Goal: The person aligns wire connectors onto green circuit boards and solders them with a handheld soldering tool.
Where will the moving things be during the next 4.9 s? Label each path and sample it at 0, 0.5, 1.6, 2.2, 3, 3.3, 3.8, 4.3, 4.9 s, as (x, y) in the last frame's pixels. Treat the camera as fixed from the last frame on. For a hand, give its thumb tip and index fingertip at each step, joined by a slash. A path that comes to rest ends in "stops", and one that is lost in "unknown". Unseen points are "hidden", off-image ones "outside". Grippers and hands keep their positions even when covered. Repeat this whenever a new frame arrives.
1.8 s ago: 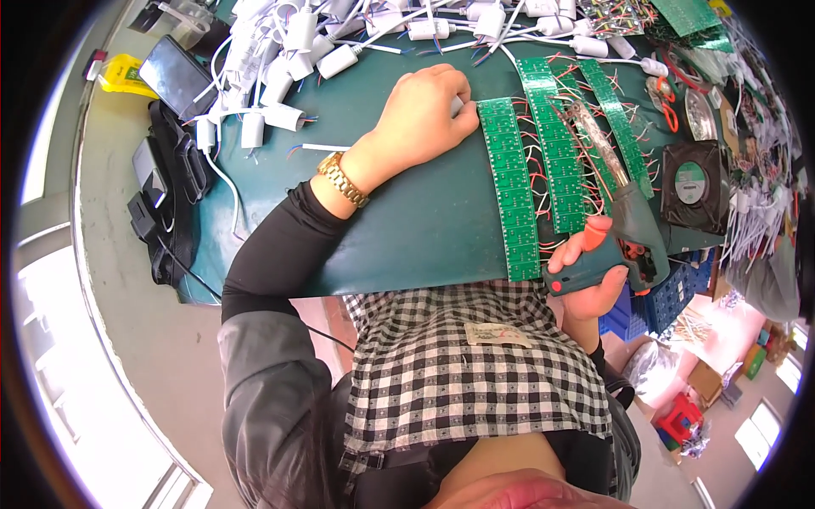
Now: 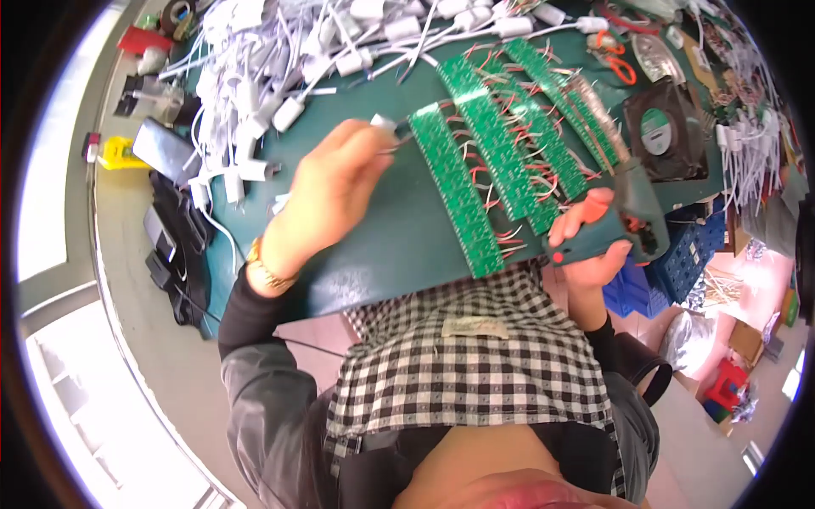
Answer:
dark green soldering gun: (633, 197) (632, 185) (548, 201) (542, 198) (549, 214) (551, 212) (542, 215) (556, 223) (540, 197)
white connector with cable: (386, 144) (398, 132) (397, 154) (399, 143) (396, 143) (391, 137) (386, 138) stops
left hand: (382, 161)/(389, 144) (400, 143)/(406, 135) (407, 146)/(405, 143) (409, 149)/(403, 145) (411, 143)/(403, 144) (414, 132)/(400, 132) (406, 138)/(394, 139) (410, 133)/(399, 132) (403, 138)/(394, 138)
right hand: (634, 250)/(589, 187) (639, 247)/(592, 186) (528, 268)/(517, 211) (535, 263)/(517, 212) (529, 279)/(529, 232) (528, 280)/(532, 239) (515, 294)/(526, 247) (520, 286)/(522, 248) (521, 267)/(519, 216)

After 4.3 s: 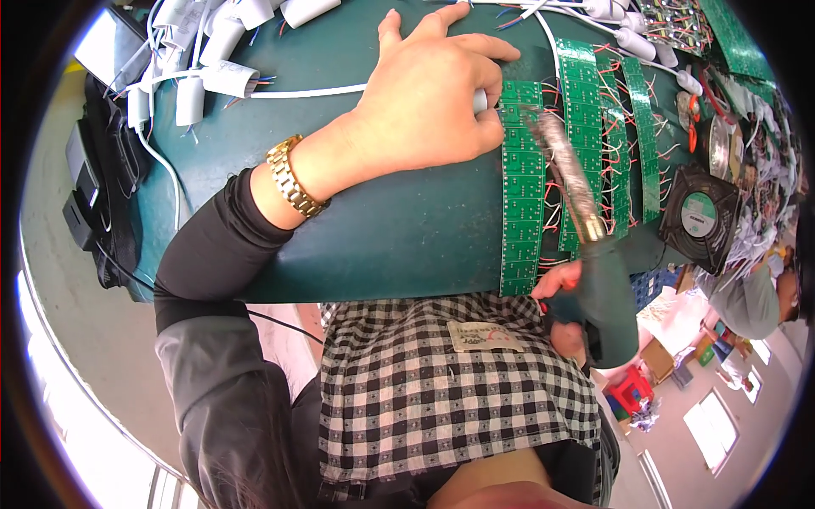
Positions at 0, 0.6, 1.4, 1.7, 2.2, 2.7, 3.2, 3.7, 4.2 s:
dark green soldering gun: (602, 274) (605, 248) (621, 269) (632, 279) (634, 284) (636, 297) (625, 293) (625, 276) (619, 273)
left hand: (495, 101)/(478, 93) (484, 105)/(471, 99) (475, 93)/(469, 86) (470, 102)/(465, 99) (467, 101)/(462, 96) (551, 16)/outside outside (413, 23)/outside (451, 35)/(447, 5)
right hand: (549, 326)/(553, 278) (570, 324)/(563, 243) (582, 342)/(578, 254) (599, 345)/(587, 254) (609, 342)/(597, 262) (610, 342)/(602, 273) (599, 319)/(609, 285) (605, 327)/(590, 257) (603, 329)/(583, 252)

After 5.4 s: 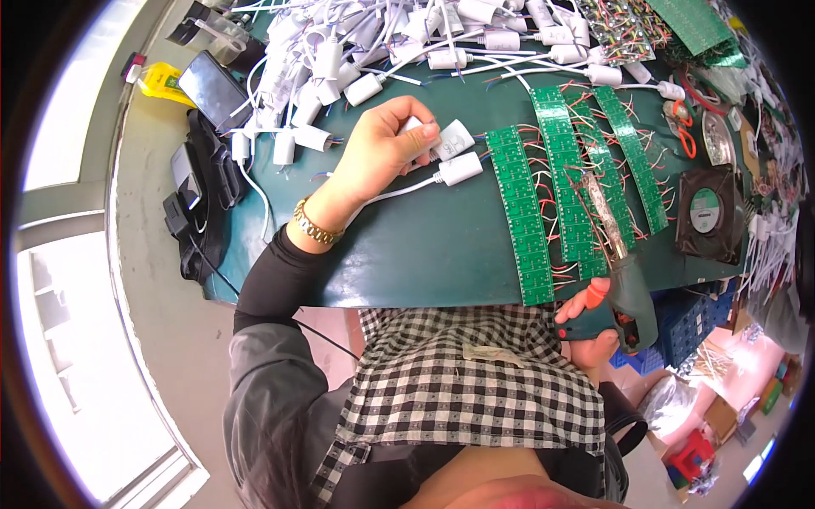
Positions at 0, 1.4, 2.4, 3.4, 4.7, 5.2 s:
dark green soldering gun: (627, 282) (608, 264) (584, 246) (584, 245) (584, 237) (591, 243)
white connector with cable: (415, 132) (470, 165) (477, 156) hidden hidden hidden
left hand: (435, 129)/(432, 132) (477, 159)/(479, 156) (477, 150)/(475, 147) (484, 150)/(488, 133) stops
right hand: (616, 341)/(596, 275) (607, 324)/(570, 263) (567, 315)/(561, 260) (560, 310)/(557, 278) (564, 304)/(560, 261) (571, 312)/(568, 255)

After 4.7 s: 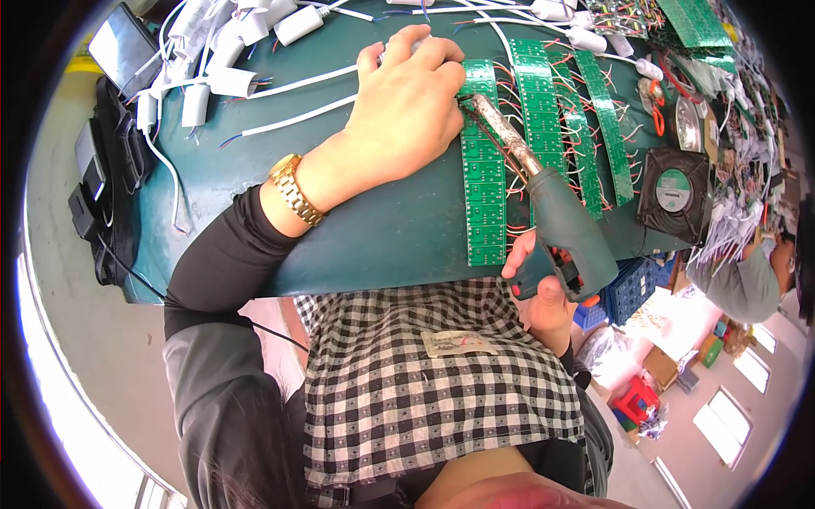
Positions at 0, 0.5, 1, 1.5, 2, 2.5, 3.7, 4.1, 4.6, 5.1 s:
dark green soldering gun: (560, 210) (570, 218) (569, 218) (613, 227) (628, 245) (624, 244) (631, 239) (637, 247) (635, 244) (606, 246)
white connector with cable: hidden hidden hidden hidden hidden (411, 120) (411, 120) (412, 96) (420, 96) (427, 93)
white connector with cable: hidden hidden hidden hidden hidden outside (423, 208) (418, 181) (412, 147) (437, 132)
left hand: (439, 95)/(447, 84) (440, 96)/(448, 85) (439, 95)/(445, 87) (438, 95)/(442, 88) (437, 100)/(443, 85) outside (432, 214)/(431, 207) (385, 116)/(389, 106) (420, 142)/(419, 135) (429, 131)/(436, 108)
right hand: (539, 284)/(528, 233) (551, 296)/(538, 226) (552, 293)/(535, 232) (605, 301)/(567, 223) (617, 302)/(588, 229) (617, 298)/(585, 228) (623, 293)/(595, 226) (624, 298)/(601, 229) (627, 303)/(597, 228) (599, 313)/(561, 234)

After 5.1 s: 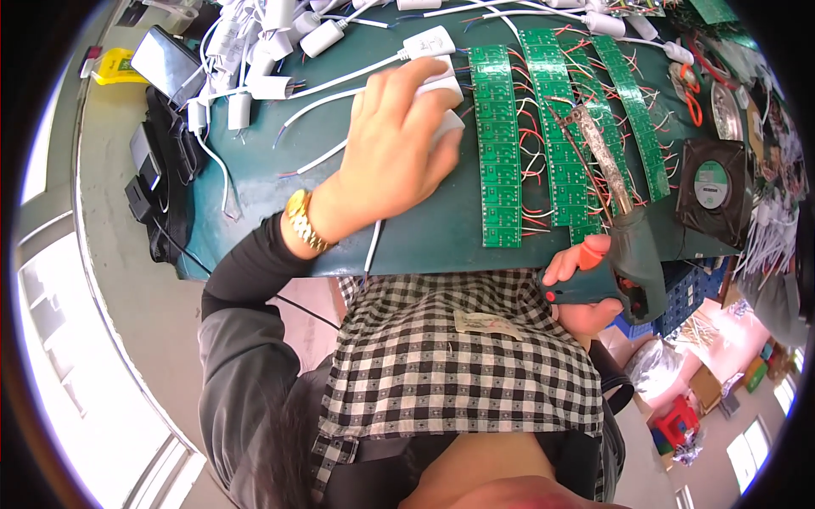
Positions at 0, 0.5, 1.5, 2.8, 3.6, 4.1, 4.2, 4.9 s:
dark green soldering gun: (633, 242) (655, 237) (652, 247) (648, 253) (590, 242) (590, 231) (591, 231) (580, 228)
white connector with cable: (442, 90) (472, 68) (472, 52) stops
white connector with cable: (447, 126) (439, 134) (449, 118) hidden (457, 129) (454, 106) (455, 106) (460, 110)
left hand: (446, 126)/(448, 104) (426, 41)/(460, 31) (467, 135)/(461, 87) (480, 138)/(477, 123) (459, 119)/(461, 118) (459, 107)/(460, 105) stops
right hand: (621, 313)/(588, 229) (651, 309)/(610, 228) (644, 313)/(614, 230) (634, 318)/(610, 232) (579, 317)/(548, 236) (574, 310)/(551, 223) (574, 313)/(551, 227) (539, 297)/(533, 263)

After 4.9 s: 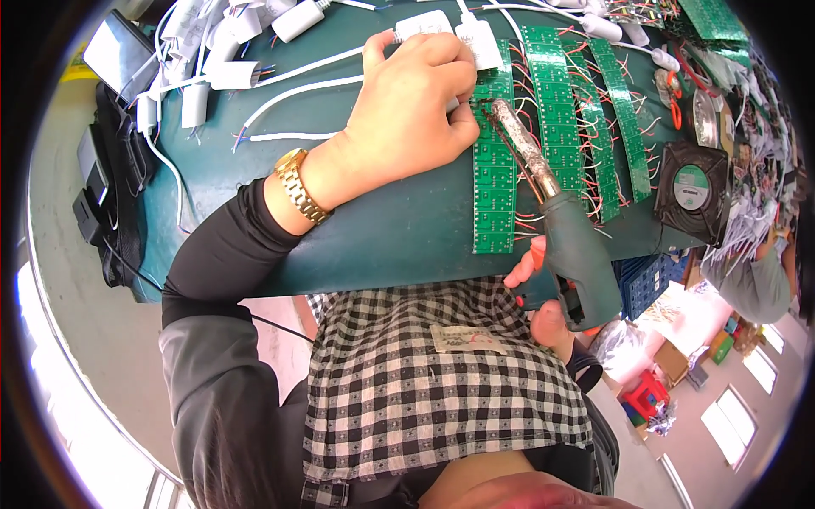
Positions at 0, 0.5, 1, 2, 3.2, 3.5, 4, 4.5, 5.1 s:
dark green soldering gun: (570, 232) (563, 239) (596, 244) (608, 225) (605, 236) (581, 220) (605, 230) (631, 224) (629, 224)
right hand: (531, 302)/(521, 266) (515, 314)/(529, 261) (574, 319)/(553, 233) (598, 306)/(554, 231) (595, 311)/(552, 236) (562, 306)/(534, 235) (595, 310)/(551, 231) (624, 295)/(584, 217) (626, 288)/(591, 217)

